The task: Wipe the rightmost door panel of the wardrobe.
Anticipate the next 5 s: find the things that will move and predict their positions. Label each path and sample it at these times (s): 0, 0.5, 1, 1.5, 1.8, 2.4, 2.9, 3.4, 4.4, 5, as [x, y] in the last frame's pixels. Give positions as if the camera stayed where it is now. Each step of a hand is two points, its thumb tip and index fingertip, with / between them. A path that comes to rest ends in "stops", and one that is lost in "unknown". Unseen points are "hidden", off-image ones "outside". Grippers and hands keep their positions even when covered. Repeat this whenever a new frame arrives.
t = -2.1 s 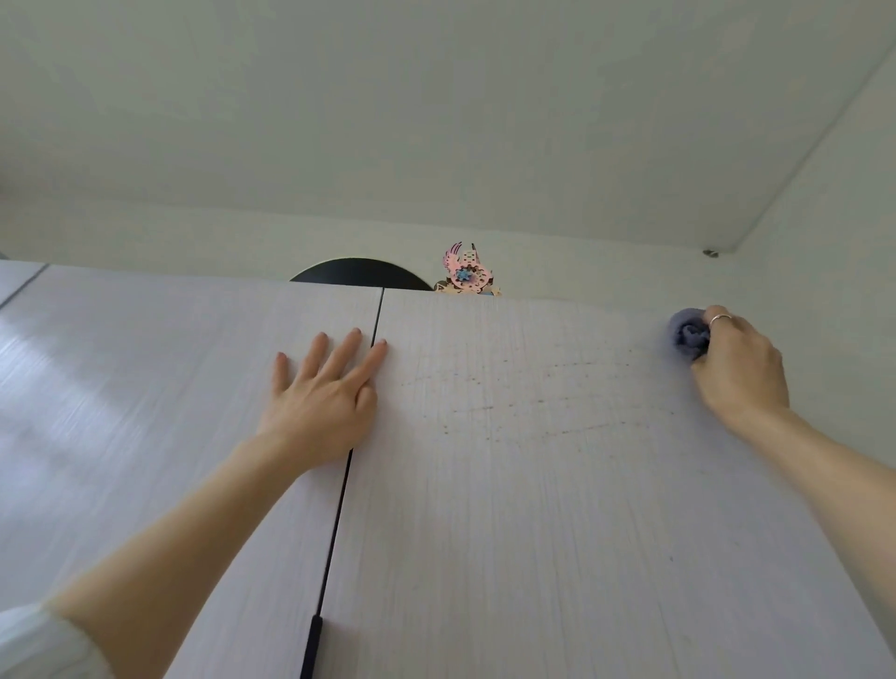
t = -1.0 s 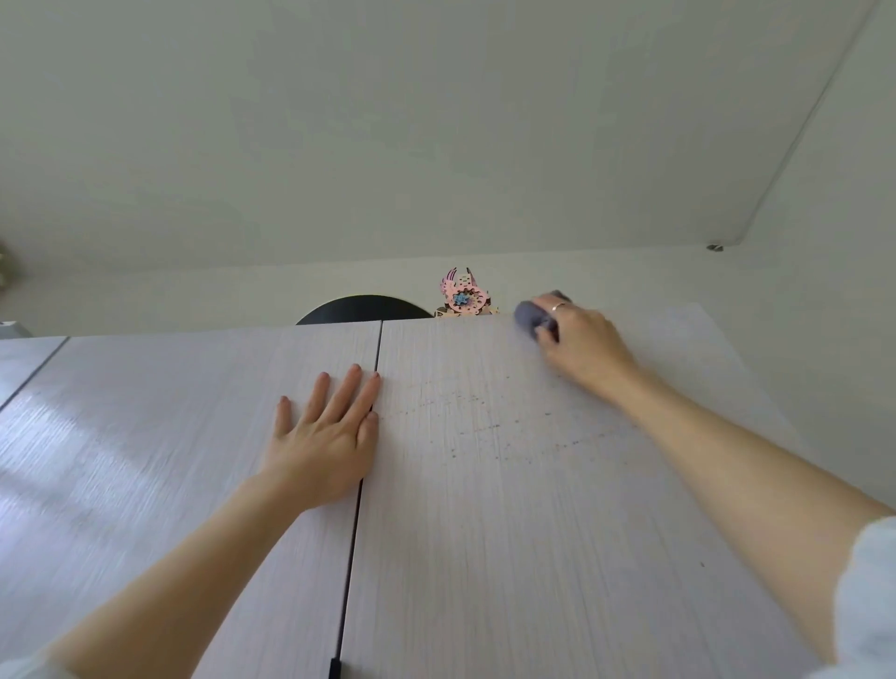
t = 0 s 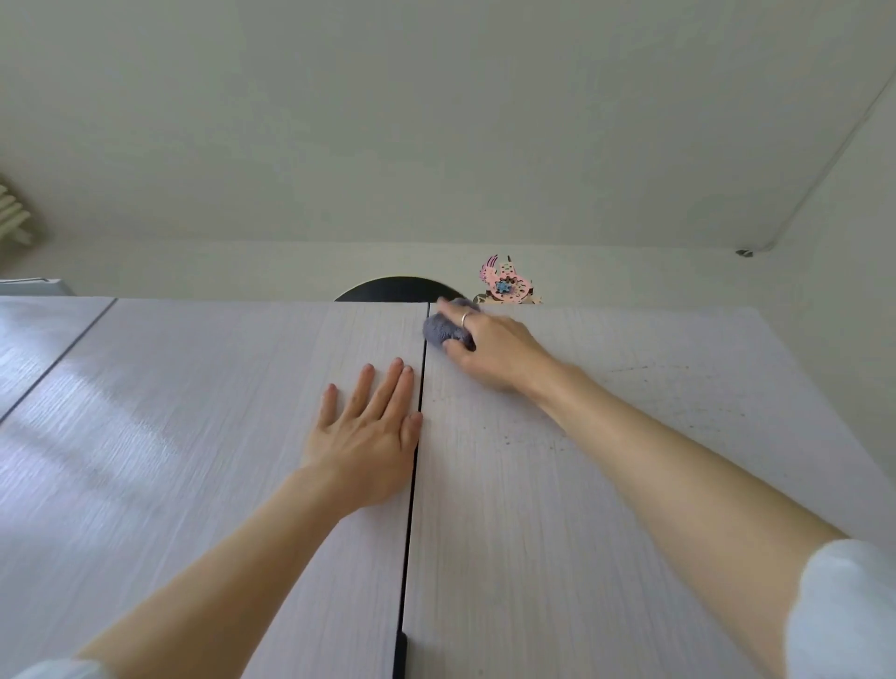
gray-purple cleaning cloth: [448, 328] [503, 329] [554, 338] [598, 347] [591, 437] [627, 432] [682, 390] [731, 354] [776, 396] outside
left hand: [414, 404]/[406, 356] [406, 422]/[396, 373] [404, 427]/[399, 376] [403, 428]/[400, 376] [405, 429]/[399, 377] [404, 430]/[399, 380] [403, 429]/[396, 380] [403, 432]/[394, 383] [402, 459]/[394, 407] [396, 505]/[392, 446]
right hand: [448, 334]/[438, 292] [511, 337]/[485, 307] [567, 342]/[548, 320] [615, 356]/[596, 338] [613, 452]/[584, 437] [642, 452]/[625, 437] [714, 418]/[670, 397] [761, 373]/[720, 348] [782, 422]/[752, 385] outside/[855, 578]

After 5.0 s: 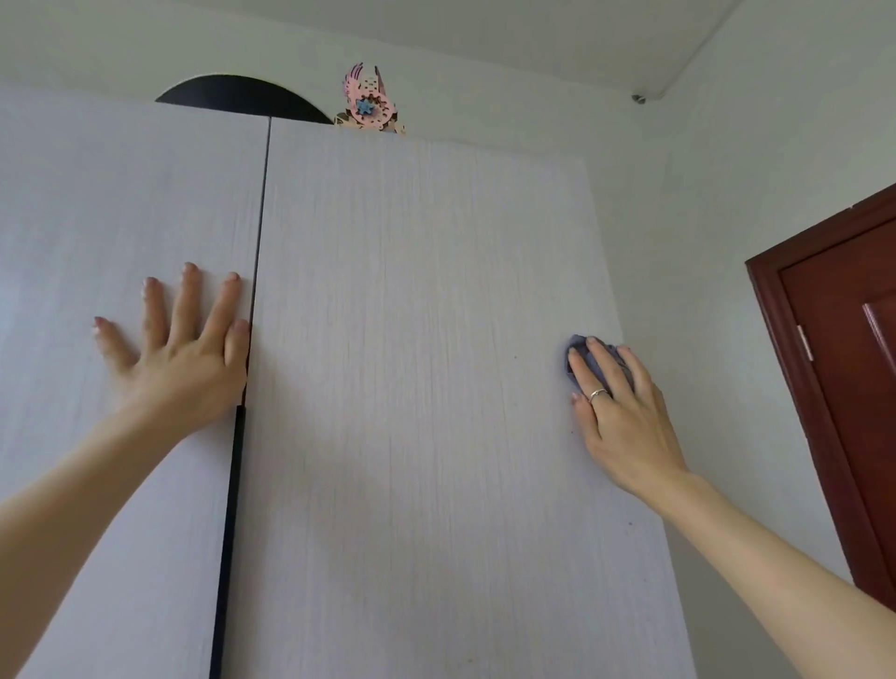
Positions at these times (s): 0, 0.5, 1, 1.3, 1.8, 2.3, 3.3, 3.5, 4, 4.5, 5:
gray-purple cleaning cloth: [594, 364] [542, 327] [505, 310] [447, 313] [389, 286] [293, 317] [182, 302] [204, 336] [196, 370] [322, 355] [444, 343]
left hand: [237, 322]/[232, 273] [235, 325]/[229, 273] [236, 322]/[230, 272] [234, 322]/[229, 271] [229, 336]/[224, 280] [223, 339]/[212, 282] [145, 428]/[168, 350] [129, 438]/[153, 360] [118, 455]/[132, 375] [171, 419]/[144, 361] [171, 417]/[150, 358]
right hand: [576, 394]/[574, 364] [515, 357]/[523, 324] [473, 336]/[481, 313] [432, 340]/[428, 312] [373, 315]/[372, 292] [296, 339]/[277, 324] [166, 311]/[147, 312] [190, 352]/[176, 350] [169, 405]/[167, 391] [306, 379]/[307, 366] [425, 366]/[422, 345]

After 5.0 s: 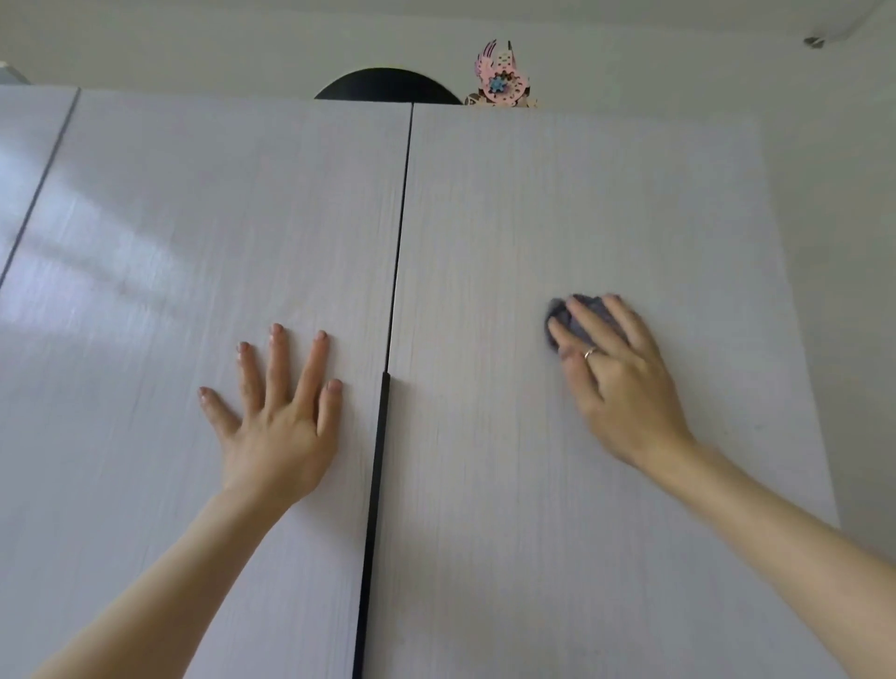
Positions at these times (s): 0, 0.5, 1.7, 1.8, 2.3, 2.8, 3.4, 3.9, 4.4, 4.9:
gray-purple cleaning cloth: [580, 325] [445, 408] [619, 416] [633, 436] [737, 421] [770, 401] [798, 510] [807, 588] [794, 609] [734, 567]
left hand: [330, 378]/[315, 325] [327, 408]/[315, 354] [328, 456]/[321, 398] [332, 461]/[329, 403] [358, 471]/[353, 411] [362, 470]/[353, 415] [362, 508]/[350, 448] [360, 525]/[350, 460] [360, 548]/[353, 483] [361, 573]/[356, 503]
right hand: [561, 347]/[553, 327] [447, 442]/[429, 414] [619, 446]/[595, 413] [617, 477]/[603, 433] [723, 450]/[708, 412] [754, 428]/[744, 388] [786, 551]/[772, 498] [802, 632]/[782, 570] [789, 652]/[762, 585] [724, 601]/[700, 543]

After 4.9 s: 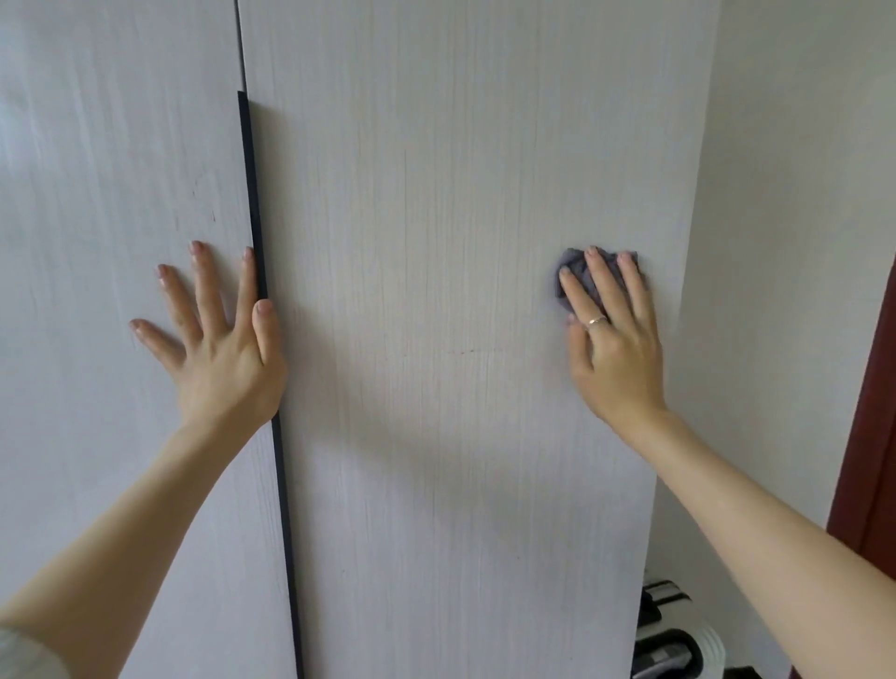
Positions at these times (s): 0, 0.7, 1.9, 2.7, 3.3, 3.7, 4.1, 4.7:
gray-purple cleaning cloth: [592, 281] [425, 414] [318, 351] [281, 153] [155, 156] [177, 372] [197, 399] [163, 379]
left hand: [259, 303]/[245, 247] [257, 314]/[248, 260] [255, 376]/[246, 314] [213, 380]/[154, 277] [205, 378]/[162, 294] [199, 431]/[135, 346] [196, 446]/[128, 364] [198, 482]/[126, 393]
right hand: [578, 307]/[571, 267] [433, 435]/[405, 424] [318, 398]/[299, 361] [304, 175]/[260, 139] [171, 201]/[158, 157] [188, 392]/[185, 369] [222, 425]/[196, 397] [180, 387]/[170, 378]

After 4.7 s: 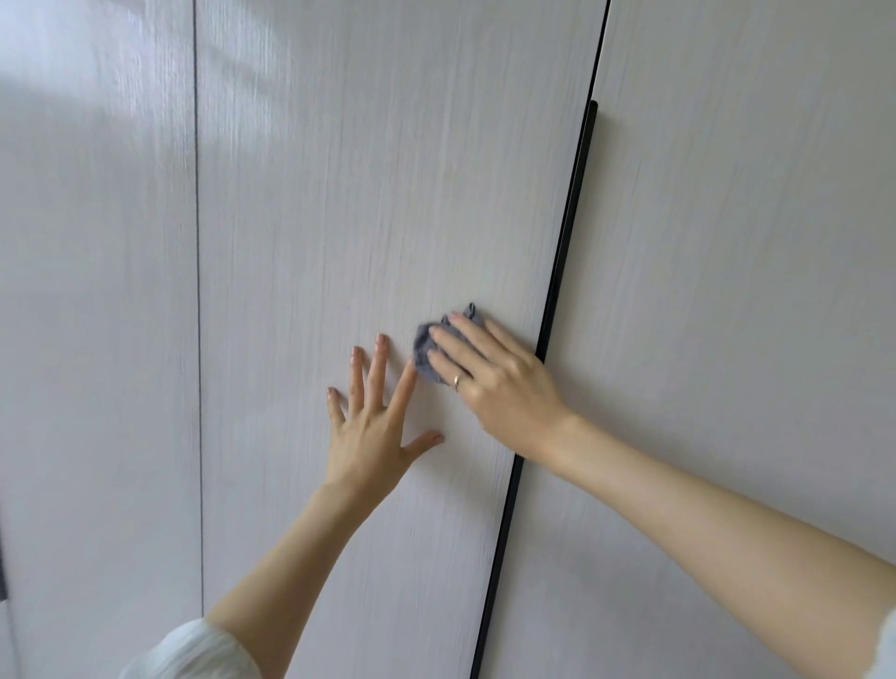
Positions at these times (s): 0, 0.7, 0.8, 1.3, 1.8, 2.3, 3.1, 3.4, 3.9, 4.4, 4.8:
gray-purple cleaning cloth: [447, 344] [483, 403] [506, 357] [591, 380] [585, 396] [641, 423] [686, 609] [813, 475] [849, 495] [835, 546] [875, 590]
left hand: [441, 437]/[412, 350] [458, 438]/[434, 359] [462, 438]/[434, 359] [488, 449]/[460, 383] [492, 466]/[465, 402] [491, 477]/[468, 418] [484, 471]/[464, 417] [487, 469]/[465, 417] stops
right hand: [464, 355]/[446, 344] [510, 399]/[482, 391] [533, 360]/[506, 344] [593, 401]/[585, 374] [580, 415]/[576, 389] [664, 437]/[641, 413] [714, 609]/[678, 587] [796, 496]/[806, 455] [826, 513]/[852, 471] [835, 554]/[835, 535] [865, 604]/[869, 572]

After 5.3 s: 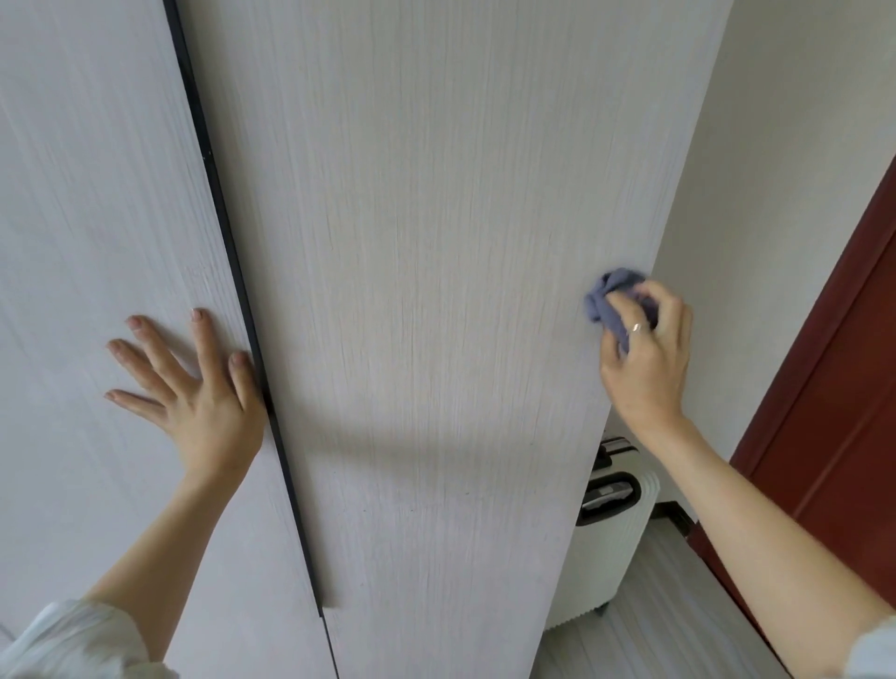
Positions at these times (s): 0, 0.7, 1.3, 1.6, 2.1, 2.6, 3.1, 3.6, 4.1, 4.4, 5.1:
gray-purple cleaning cloth: [619, 304] [581, 376] [539, 387] [516, 477] [477, 448] [436, 454] [384, 458] [330, 448] [288, 379] [309, 469] [331, 413]
left hand: [234, 356]/[202, 312] [246, 398]/[216, 358] [253, 412]/[228, 372] [253, 415]/[230, 371] [259, 423]/[241, 377] [259, 461]/[239, 422] [261, 474]/[238, 442] [260, 473]/[235, 449] [258, 475]/[236, 458] [259, 475]/[238, 452] [257, 480]/[234, 465]
right hand: [620, 328]/[614, 294] [575, 393]/[578, 367] [536, 403]/[534, 374] [529, 482]/[501, 469] [466, 451]/[463, 429] [424, 467]/[429, 434] [378, 478]/[376, 440] [335, 466]/[328, 439] [296, 395]/[281, 356] [317, 490]/[306, 458] [331, 438]/[330, 395]

